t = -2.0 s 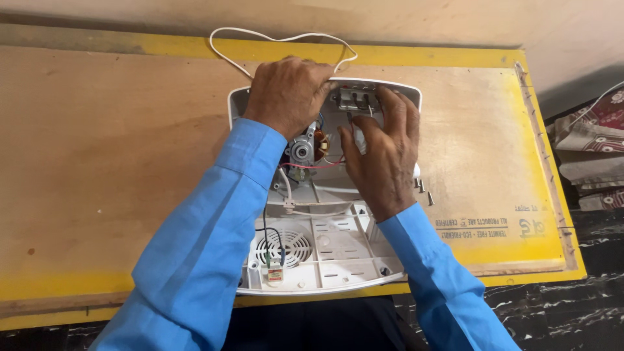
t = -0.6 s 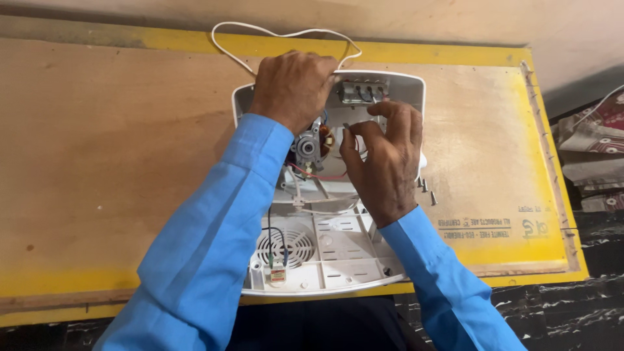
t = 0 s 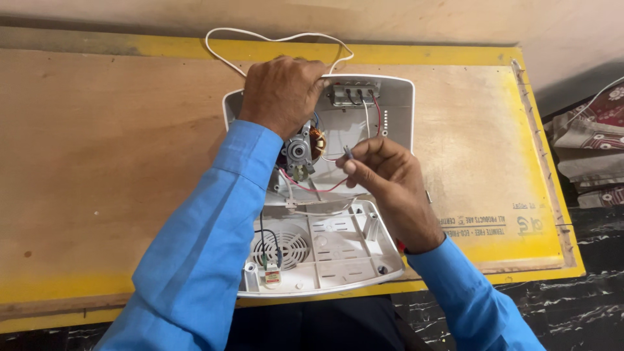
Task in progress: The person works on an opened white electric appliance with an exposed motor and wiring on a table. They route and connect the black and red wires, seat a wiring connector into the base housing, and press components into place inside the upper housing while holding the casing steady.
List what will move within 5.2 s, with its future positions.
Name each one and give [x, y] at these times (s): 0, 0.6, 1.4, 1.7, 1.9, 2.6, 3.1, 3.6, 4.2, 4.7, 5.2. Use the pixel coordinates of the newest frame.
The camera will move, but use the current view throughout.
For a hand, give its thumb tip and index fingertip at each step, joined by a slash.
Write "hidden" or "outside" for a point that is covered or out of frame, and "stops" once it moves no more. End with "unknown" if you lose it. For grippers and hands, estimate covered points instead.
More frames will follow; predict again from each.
red wire with blue connector: [327, 190] [312, 201] [301, 202] [297, 204] [297, 203] [300, 207] [299, 205] [303, 204] [307, 204] [310, 201] [324, 194]
left hand: [328, 80]/[326, 75] [320, 80]/[312, 80] [320, 81]/[313, 80] [320, 83]/[312, 81] [320, 82]/[313, 81] [319, 83]/[309, 83] [319, 83]/[311, 82] [320, 83]/[310, 84] [320, 83]/[308, 85] [320, 83]/[307, 86] [318, 85]/[310, 82]
right hand: [349, 166]/[350, 160] [344, 196]/[328, 182] [339, 213]/[329, 193] [332, 222]/[317, 206] [329, 228]/[315, 210] [332, 232]/[330, 219] [334, 229]/[326, 219] [336, 226]/[329, 206] [342, 220]/[328, 214] [339, 230]/[330, 223] [355, 179]/[359, 171]

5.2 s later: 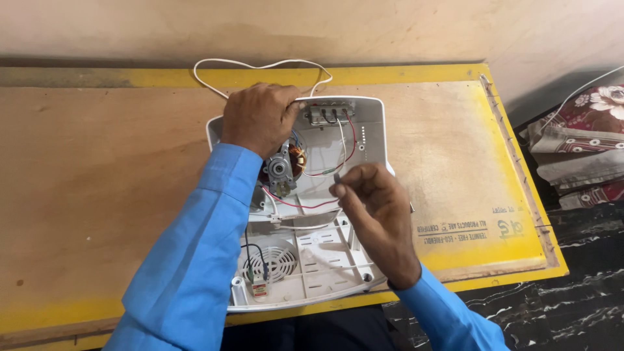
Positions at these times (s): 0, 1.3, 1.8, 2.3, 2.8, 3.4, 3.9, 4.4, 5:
red wire with blue connector: [310, 207] [315, 200] [320, 189] [315, 184] [317, 176] [320, 178] stops
white appliance housing with motor: [299, 157] [302, 161] [304, 160] [304, 161] [307, 160] [310, 161] stops
left hand: [301, 105]/[294, 103] [304, 110]/[293, 110] [305, 109]/[297, 105] [307, 106]/[309, 93] [311, 105]/[308, 96] [315, 105]/[304, 103] [317, 103]/[306, 104] [316, 103]/[304, 105] [315, 102]/[309, 101]
right hand: [339, 190]/[342, 183] [335, 169]/[331, 154] [341, 158]/[345, 151] [337, 150]/[336, 144] [335, 141]/[333, 138] [338, 142]/[337, 139] [342, 143]/[340, 139] [341, 144]/[340, 140] [343, 147]/[343, 144]

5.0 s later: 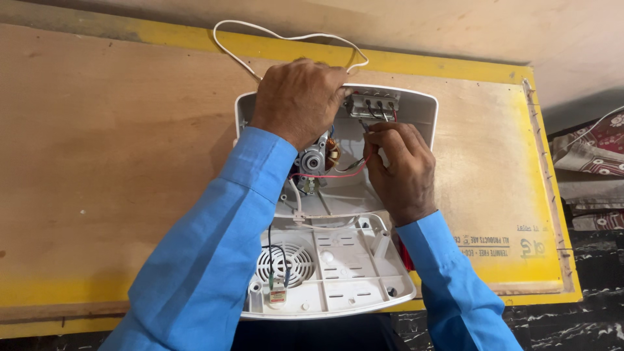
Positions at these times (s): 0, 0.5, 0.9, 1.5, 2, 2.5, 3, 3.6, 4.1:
left hand: [346, 88]/[338, 85] [347, 88]/[336, 86] [347, 89]/[335, 87] [345, 87]/[334, 87] [347, 85]/[332, 86] [344, 90]/[333, 88] [343, 90]/[334, 88] [343, 90]/[339, 81] [372, 71]/[336, 87]
right hand: [370, 142]/[372, 139] [368, 144]/[369, 140] [367, 140]/[367, 135] [360, 135]/[359, 130] [360, 129]/[360, 126] [408, 134]/[402, 120] [396, 124]/[388, 109] [387, 116]/[388, 111] [384, 115]/[387, 112]

